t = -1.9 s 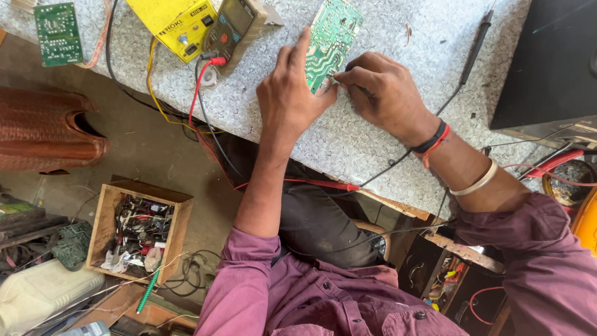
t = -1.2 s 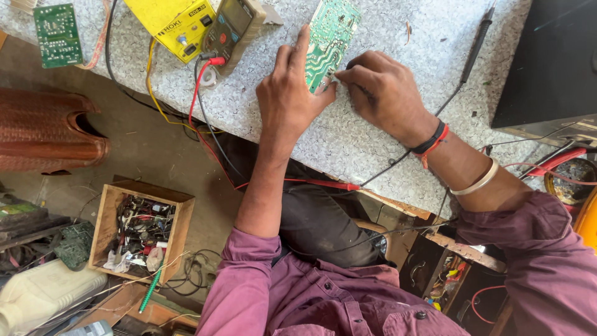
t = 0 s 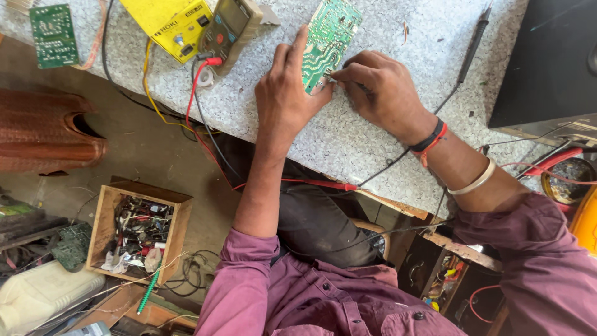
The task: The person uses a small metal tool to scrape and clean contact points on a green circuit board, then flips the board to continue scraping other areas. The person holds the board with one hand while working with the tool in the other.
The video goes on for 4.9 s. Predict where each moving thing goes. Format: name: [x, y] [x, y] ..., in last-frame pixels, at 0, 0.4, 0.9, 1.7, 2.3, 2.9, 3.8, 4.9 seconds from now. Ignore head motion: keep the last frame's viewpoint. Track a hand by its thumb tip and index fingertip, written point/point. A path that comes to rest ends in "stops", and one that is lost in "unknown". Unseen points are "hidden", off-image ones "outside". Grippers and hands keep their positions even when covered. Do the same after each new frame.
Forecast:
small metal scraping tool: [343, 81] [346, 83] [348, 81] [359, 78] [358, 86] [359, 85] [354, 86] [347, 84]
right hand: [347, 83]/[336, 79] [353, 87]/[342, 81] [350, 84]/[341, 79] [352, 84]/[348, 75] [352, 89]/[343, 82] [352, 88]/[343, 81] [350, 87]/[340, 81] [345, 86]/[338, 78]

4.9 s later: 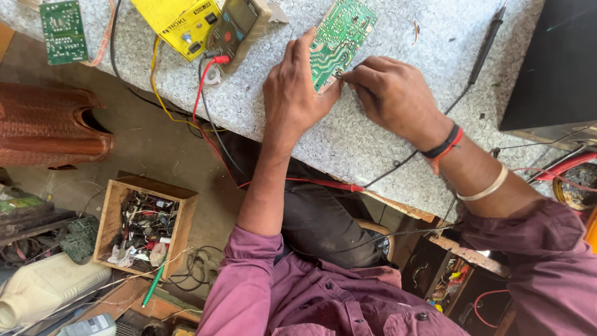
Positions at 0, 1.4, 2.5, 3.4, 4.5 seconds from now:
small metal scraping tool: [354, 84] [368, 82] [360, 87] [367, 84] [360, 80]
left hand: [336, 80]/[310, 26] [345, 91]/[301, 17] [338, 83]/[308, 26] stops

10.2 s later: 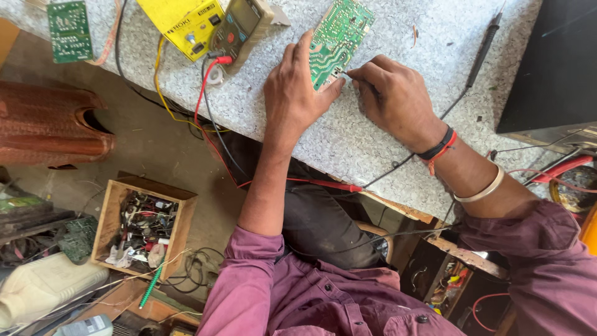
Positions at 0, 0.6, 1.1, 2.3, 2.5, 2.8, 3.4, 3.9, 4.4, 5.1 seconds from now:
small metal scraping tool: [362, 82] [364, 79] [372, 76] [368, 82] [367, 83] [369, 81] [365, 84] [366, 87] [370, 82] [363, 85]

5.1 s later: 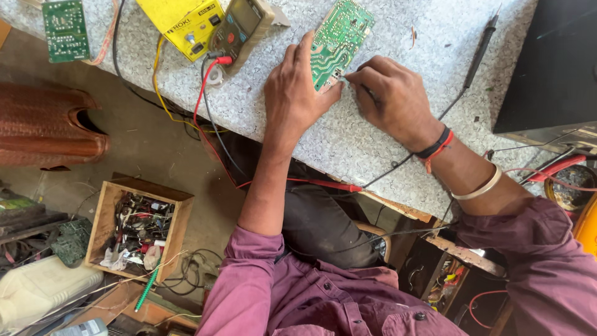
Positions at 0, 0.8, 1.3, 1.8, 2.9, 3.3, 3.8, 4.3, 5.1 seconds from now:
long green circuit board: [340, 44] [339, 45] [339, 44] [338, 44] [337, 44] [338, 45] [353, 38] [346, 58] [342, 59]
small metal scraping tool: [362, 86] [366, 80] [361, 92] [357, 94] [359, 94] [361, 90] [395, 64] [442, 52] [390, 81]
left hand: [337, 85]/[307, 30] [332, 98]/[306, 27] [336, 95]/[308, 25] [337, 94]/[306, 24] [347, 103]/[309, 25] [350, 105]/[314, 24] [326, 81]/[320, 46] [306, 68]/[308, 30] [308, 64]/[289, 23]
right hand: [356, 83]/[351, 82] [358, 80]/[354, 74] [358, 88]/[352, 83] [356, 88]/[348, 85] [359, 86]/[351, 84] [358, 85]/[348, 81] [400, 48]/[394, 25] [418, 37]/[395, 43] [365, 62]/[374, 42]

